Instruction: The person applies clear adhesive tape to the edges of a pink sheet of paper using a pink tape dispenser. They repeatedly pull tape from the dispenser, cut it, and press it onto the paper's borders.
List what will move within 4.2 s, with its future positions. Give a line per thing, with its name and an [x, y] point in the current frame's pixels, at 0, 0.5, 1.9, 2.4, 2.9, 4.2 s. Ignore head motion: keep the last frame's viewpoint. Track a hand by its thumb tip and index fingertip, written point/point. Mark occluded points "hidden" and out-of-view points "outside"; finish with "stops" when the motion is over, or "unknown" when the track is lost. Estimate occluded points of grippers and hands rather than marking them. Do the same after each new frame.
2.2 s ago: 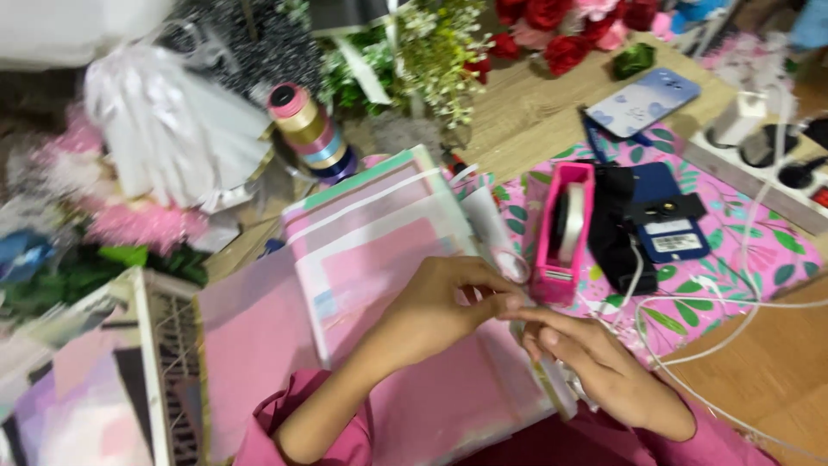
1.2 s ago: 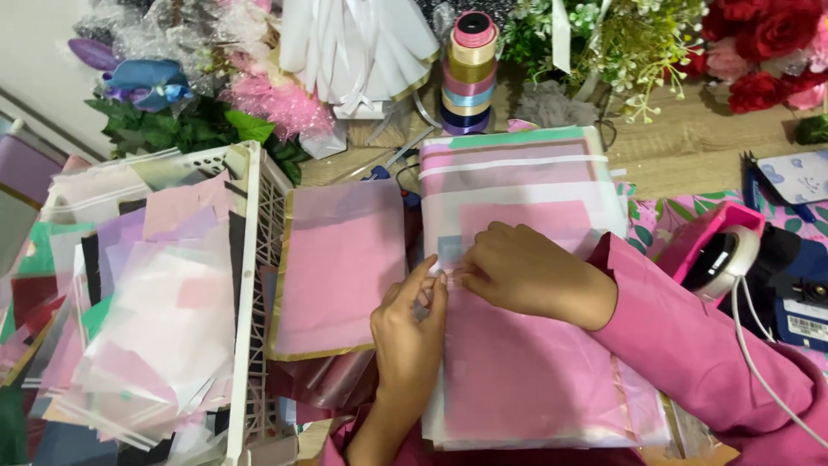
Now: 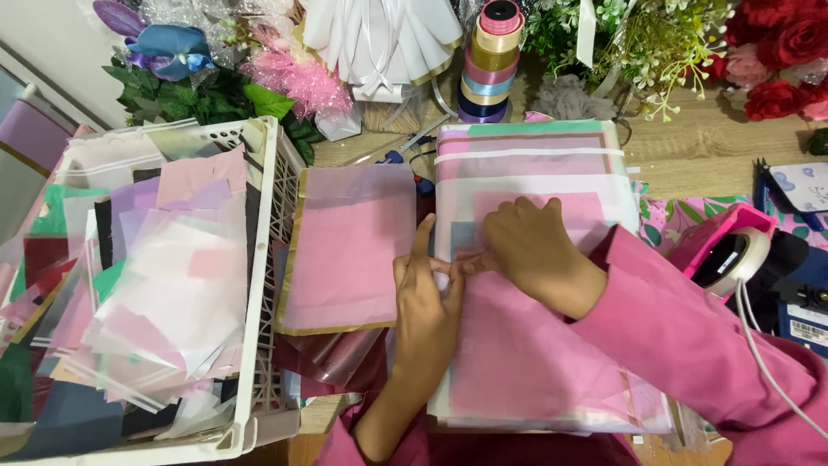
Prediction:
pink sheet with gold border: [348, 250] [348, 250] [356, 277] [439, 301] [562, 309] [541, 280]
left hand: [458, 270]/[429, 217] [447, 262]/[457, 254] [370, 334]/[366, 333] [344, 369]/[372, 355] [493, 423]/[509, 389] [549, 346]/[511, 238]
right hand: [462, 270]/[504, 246] [540, 190]/[544, 209] [389, 332]/[383, 320] [517, 367]/[460, 320] [665, 439]/[619, 399] [544, 346]/[562, 252]

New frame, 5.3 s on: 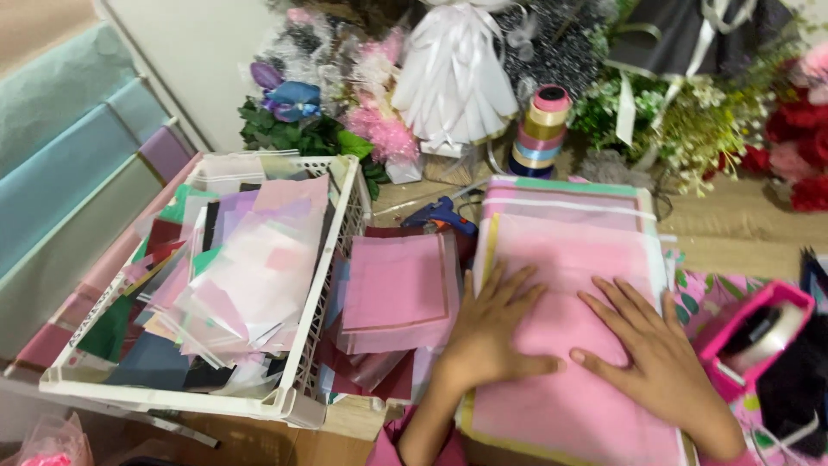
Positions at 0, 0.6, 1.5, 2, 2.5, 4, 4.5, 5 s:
left hand: [559, 368]/[544, 284] [563, 363]/[545, 283] [562, 375]/[544, 293] [559, 366]/[545, 289] [562, 376]/[540, 299] [755, 362]/[748, 349] [708, 361]/[709, 369] [712, 388]/[698, 376]
right hand: [579, 359]/[581, 292] [577, 357]/[581, 294] [576, 359]/[578, 300] [580, 357]/[585, 299] [580, 365]/[586, 308] [796, 375]/[779, 358] [749, 362]/[732, 372] [784, 377]/[765, 397]

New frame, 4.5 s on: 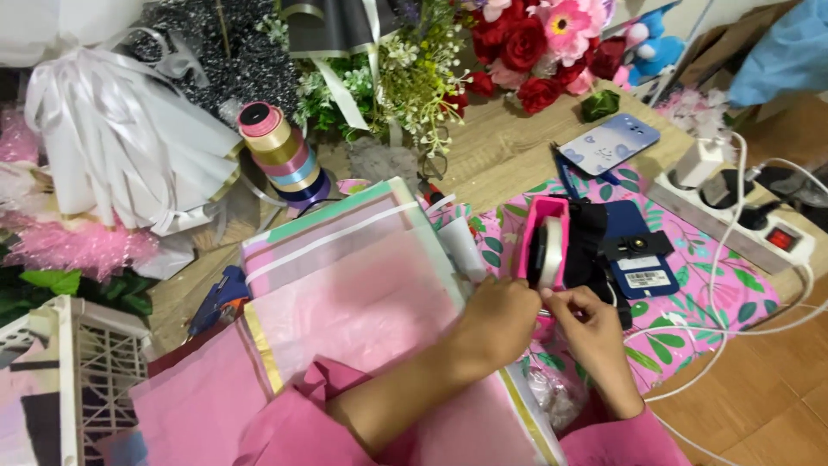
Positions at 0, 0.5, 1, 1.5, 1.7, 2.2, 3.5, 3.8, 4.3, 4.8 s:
strip of clear tape: hidden [557, 303] [542, 328] [543, 329] [545, 333] [549, 337] [517, 397] [487, 376] [490, 379] [487, 386]
left hand: [522, 311]/[527, 315] [537, 330]/[523, 327] [523, 324]/[520, 326] [533, 331]/[519, 326] [549, 326]/[520, 323] [546, 322]/[523, 323] [482, 425]/[477, 363] [483, 424]/[476, 368] [486, 406]/[482, 389] [482, 392]/[475, 387]
right hand: [548, 294]/[542, 308] [571, 301]/[567, 328] [545, 336]/[547, 362] [547, 334]/[551, 362] [549, 341]/[557, 365] [576, 347]/[547, 352] [518, 399]/[538, 416] [493, 382]/[508, 398] [499, 384]/[511, 398] [493, 387]/[508, 401]

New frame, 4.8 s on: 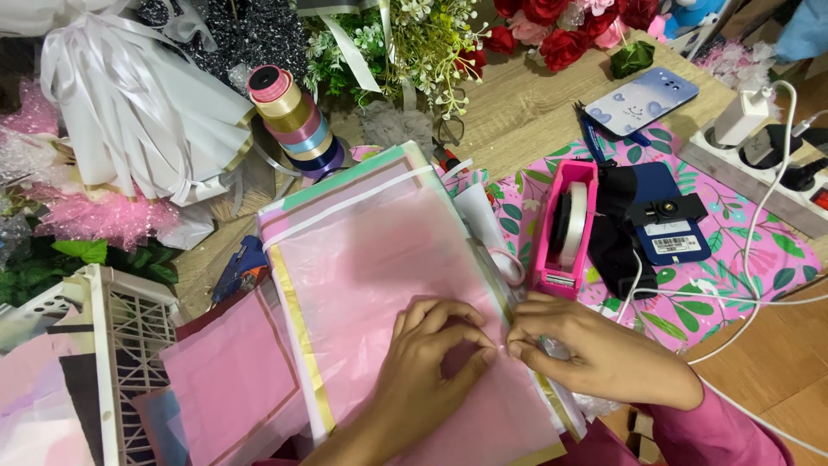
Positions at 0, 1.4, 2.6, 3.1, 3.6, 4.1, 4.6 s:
strip of clear tape: hidden hidden hidden [570, 273] [556, 301] [556, 304] [553, 313]
left hand: [496, 352]/[490, 348] [487, 356]/[478, 360] [533, 288]/[539, 291] [545, 301]/[532, 299] [546, 302]/[528, 300] [522, 300]/[523, 308] [523, 295]/[525, 300]
right hand: [507, 347]/[523, 361] [512, 351]/[533, 348] [565, 274]/[563, 290] [579, 272]/[578, 298] [563, 310]/[561, 329] [558, 309]/[565, 330] [560, 326]/[576, 343]

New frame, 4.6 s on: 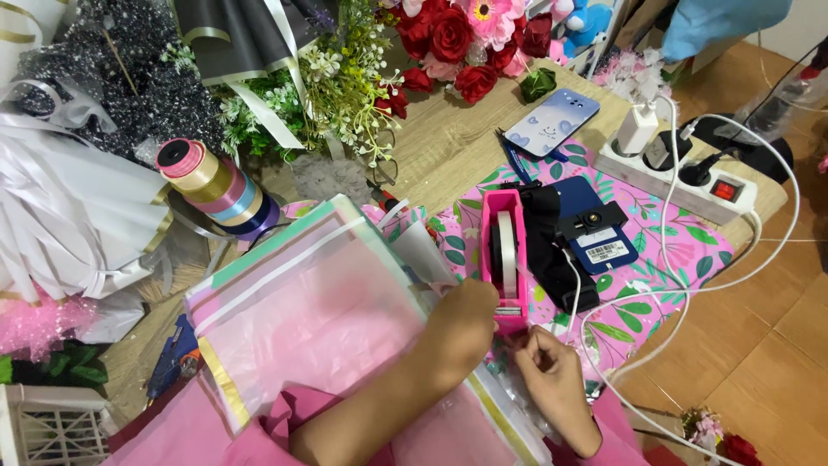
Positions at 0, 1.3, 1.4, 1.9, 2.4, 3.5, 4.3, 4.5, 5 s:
strip of clear tape: [510, 335] [449, 347] [448, 346] [428, 321] [423, 329] hidden hidden hidden hidden
strip of clear tape: hidden hidden hidden hidden hidden hidden [511, 289] [502, 322] [504, 323]
left hand: [479, 322]/[481, 328] [435, 347]/[443, 346] [428, 351]/[442, 356] [401, 343]/[406, 340] [405, 335]/[404, 340] [493, 328]/[475, 300] [486, 322]/[479, 317] [474, 321]/[474, 331] [477, 315]/[475, 329]
right hand: [519, 347]/[536, 362] [463, 354]/[470, 360] [461, 350]/[467, 354] [454, 322]/[466, 323] [443, 344]/[460, 346] [524, 283]/[522, 292] [508, 291]/[507, 301] [504, 332]/[505, 352] [514, 329]/[531, 353]

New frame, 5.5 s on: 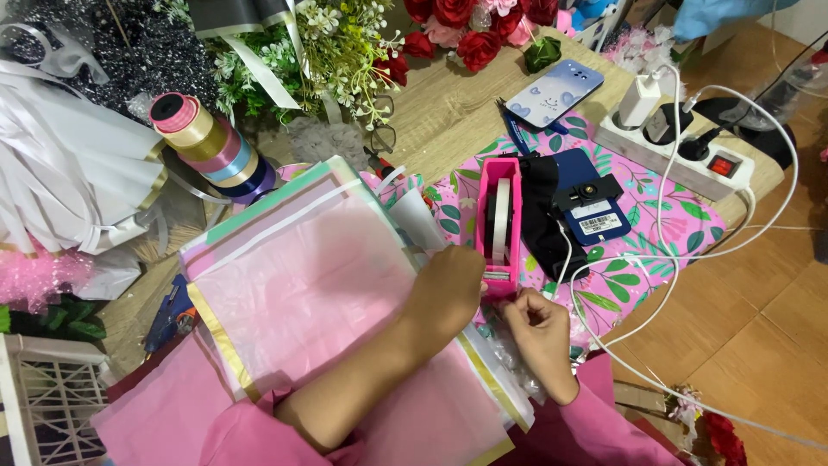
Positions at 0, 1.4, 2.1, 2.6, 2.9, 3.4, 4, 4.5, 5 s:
strip of clear tape: [498, 295] [397, 255] hidden hidden hidden hidden hidden hidden hidden
strip of clear tape: hidden hidden hidden hidden [507, 245] [500, 295] [498, 296] [520, 365] outside
left hand: [471, 284]/[462, 298] [392, 264]/[378, 267] [388, 269]/[356, 237] [481, 298]/[470, 276] [489, 295]/[474, 283] [490, 294]/[474, 286] [489, 297]/[472, 288] [509, 307]/[501, 257] outside
right hand: [510, 305]/[518, 323] [408, 258]/[419, 257] [476, 212]/[480, 195] [497, 267]/[498, 277] [501, 247]/[496, 258] [501, 296]/[495, 315] [502, 302]/[508, 320] [583, 383]/[546, 375] outside

